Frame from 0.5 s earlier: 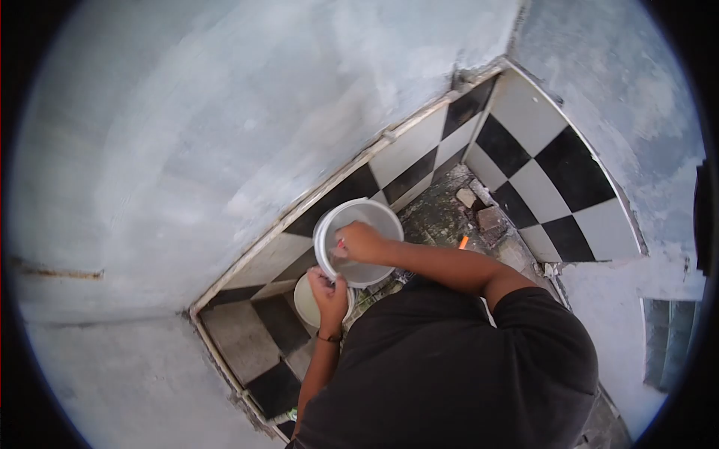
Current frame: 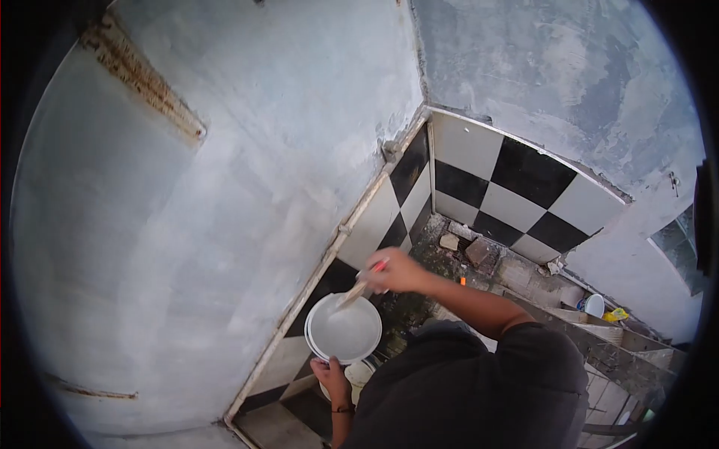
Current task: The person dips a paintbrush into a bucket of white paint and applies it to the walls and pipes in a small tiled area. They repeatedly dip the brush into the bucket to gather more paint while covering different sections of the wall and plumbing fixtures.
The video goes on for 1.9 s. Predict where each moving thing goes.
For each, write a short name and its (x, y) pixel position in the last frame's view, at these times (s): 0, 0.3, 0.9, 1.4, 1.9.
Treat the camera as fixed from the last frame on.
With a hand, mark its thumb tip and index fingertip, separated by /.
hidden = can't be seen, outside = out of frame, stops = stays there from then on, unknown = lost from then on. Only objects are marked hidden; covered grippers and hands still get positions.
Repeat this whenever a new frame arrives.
white plastic paint bucket: (343, 329) (346, 330) (340, 325) (345, 316) (343, 314)
paintbrush with red-tipped wooden handle: (356, 291) (420, 154) (406, 129) (415, 123) (421, 131)
left hand: (333, 356)/(327, 358) (334, 356)/(328, 357) (327, 351)/(319, 349) (330, 340)/(322, 338) (327, 338)/(320, 337)
right hand: (365, 275)/(373, 276) (441, 151)/(437, 159) (424, 118)/(422, 124) (432, 121)/(429, 124) (436, 128)/(431, 134)

